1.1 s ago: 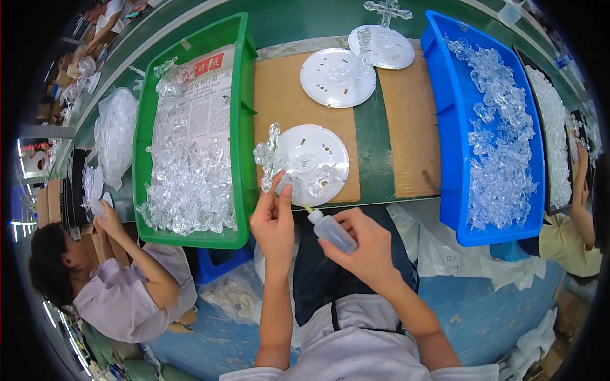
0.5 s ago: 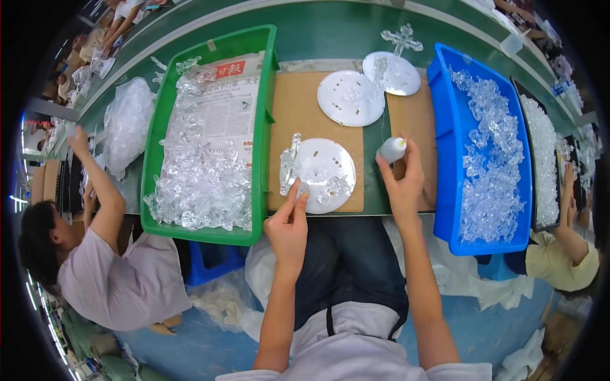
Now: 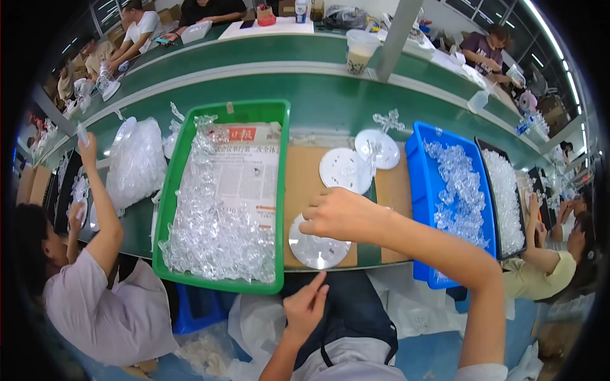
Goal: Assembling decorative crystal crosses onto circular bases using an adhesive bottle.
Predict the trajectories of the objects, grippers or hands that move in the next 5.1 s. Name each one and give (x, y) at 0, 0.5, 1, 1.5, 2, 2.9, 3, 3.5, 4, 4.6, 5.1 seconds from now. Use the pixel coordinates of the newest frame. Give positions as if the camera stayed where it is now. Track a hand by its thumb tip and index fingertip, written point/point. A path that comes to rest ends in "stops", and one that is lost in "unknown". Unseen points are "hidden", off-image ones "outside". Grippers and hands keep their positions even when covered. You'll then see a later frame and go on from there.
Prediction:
white round base with crystal cross: (319, 242) (301, 89) (456, 117) stops
white round base with crystal cross: (346, 171) (346, 171) (345, 172) (322, 221) (325, 215) stops
small clear crystal figurine: hidden hidden hidden hidden hidden hidden hidden hidden hidden (444, 204) (338, 231)
left hand: (323, 286)/(322, 272) (325, 284)/(323, 269) (335, 278)/(332, 263) (327, 266)/(317, 243) (333, 270)/(324, 251) (318, 261)/(313, 243) (317, 261)/(313, 243) (317, 263)/(313, 243) (329, 260)/(318, 236) (321, 257)/(317, 238) unknown
right hand: (330, 225)/(315, 224) (325, 73)/(317, 70) (367, 158)/(381, 149) (293, 205)/(281, 199) (238, 200)/(238, 189) (316, 227)/(324, 218) (317, 226)/(324, 216) (314, 224)/(324, 216) (313, 227)/(320, 214) (441, 216)/(441, 204) (333, 238)/(334, 223)

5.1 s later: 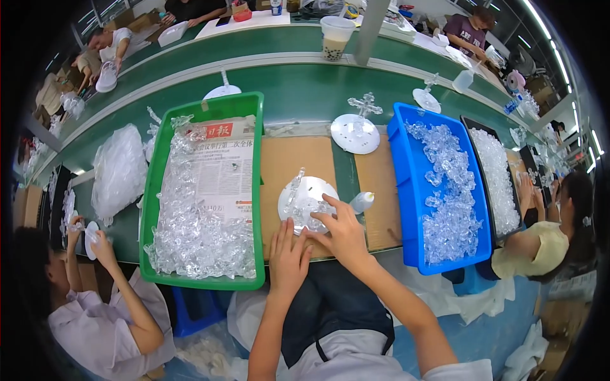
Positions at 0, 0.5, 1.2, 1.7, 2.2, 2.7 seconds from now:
small adhesive squeeze bottle: (361, 202) (361, 202) (361, 202) (361, 202) (361, 202) (353, 216)
white round base with crystal cross: (223, 93) (223, 93) (223, 93) (284, 91) (305, 129) (305, 129)
right hand: (317, 228)/(317, 214) (322, 231)/(317, 223) (321, 217)/(319, 212) (295, 75)/(302, 70) (340, 120)/(349, 105) (347, 228)/(361, 208)

